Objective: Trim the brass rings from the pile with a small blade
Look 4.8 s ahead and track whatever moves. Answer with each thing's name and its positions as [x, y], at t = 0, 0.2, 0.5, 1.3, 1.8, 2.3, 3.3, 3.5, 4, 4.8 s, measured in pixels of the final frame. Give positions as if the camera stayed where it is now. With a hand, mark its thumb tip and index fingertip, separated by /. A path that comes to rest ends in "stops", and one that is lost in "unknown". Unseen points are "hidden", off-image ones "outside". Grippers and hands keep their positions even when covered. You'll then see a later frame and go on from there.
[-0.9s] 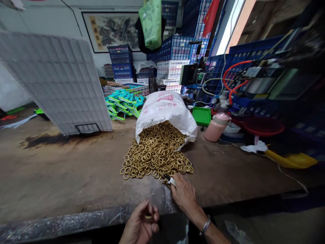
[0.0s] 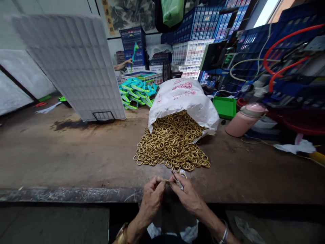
small blade with white handle: [178, 181] [175, 182] [173, 180] [168, 189] [193, 175] [183, 176] [171, 180] [169, 186] [164, 189] [164, 167]
small bunch of brass rings: hidden hidden hidden hidden [156, 209] [154, 206] hidden hidden hidden [148, 206]
brass ring: [166, 181] [165, 183] [163, 184] [161, 189] [159, 194] [157, 200] hidden hidden hidden hidden
brass ring: [182, 174] [182, 174] [182, 174] [182, 174] [182, 174] [178, 178] [161, 189] [160, 188] [157, 191] [147, 204]
left hand: [166, 180]/[166, 186] [164, 184]/[165, 190] [166, 187]/[166, 193] [163, 187]/[162, 193] [161, 186]/[166, 197] [158, 185]/[160, 191] [160, 186]/[161, 194] [159, 185]/[160, 191] [158, 184]/[158, 193] [151, 185]/[154, 189]
right hand: [170, 182]/[171, 187] [168, 181]/[169, 187] [166, 180]/[167, 187] [173, 195]/[167, 192] [190, 176]/[189, 176] [184, 179]/[182, 178] [166, 181]/[166, 187] [169, 188]/[167, 191] [170, 195]/[163, 190] [173, 168]/[170, 168]

